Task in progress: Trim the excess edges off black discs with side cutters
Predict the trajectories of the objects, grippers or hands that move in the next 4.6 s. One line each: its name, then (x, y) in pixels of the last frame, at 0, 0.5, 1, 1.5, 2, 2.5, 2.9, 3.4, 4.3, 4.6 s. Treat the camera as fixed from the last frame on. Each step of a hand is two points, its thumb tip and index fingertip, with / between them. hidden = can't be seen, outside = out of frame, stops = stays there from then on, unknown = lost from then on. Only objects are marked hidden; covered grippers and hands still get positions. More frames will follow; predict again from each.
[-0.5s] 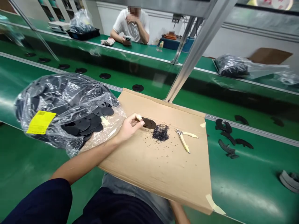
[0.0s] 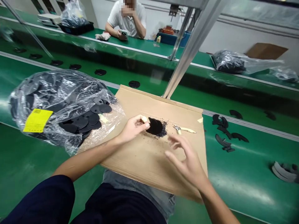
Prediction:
black disc: (155, 126) (171, 127) (169, 129) (168, 131) (168, 130) (167, 131) (164, 134) (164, 134) (160, 137) (160, 136)
black disc: hidden (108, 108) (151, 125) (155, 127) (156, 128) (158, 130) (160, 132) (161, 132) (158, 135) (158, 134)
left hand: (153, 124)/(146, 124) (107, 110)/(111, 108) (154, 125)/(149, 119) (158, 127)/(158, 123) (160, 129)/(157, 121) (159, 129)/(160, 121) (160, 132)/(162, 124) (162, 133)/(162, 129) (163, 140)/(165, 134) (162, 137)/(165, 133)
right hand: (166, 154)/(163, 141) (169, 127)/(167, 122) (169, 131)/(166, 126) (166, 130)/(164, 127) (166, 129)/(164, 127) (164, 132)/(162, 129) (162, 132)/(163, 133) (163, 134)/(164, 134) (161, 137)/(157, 136) (160, 137)/(158, 136)

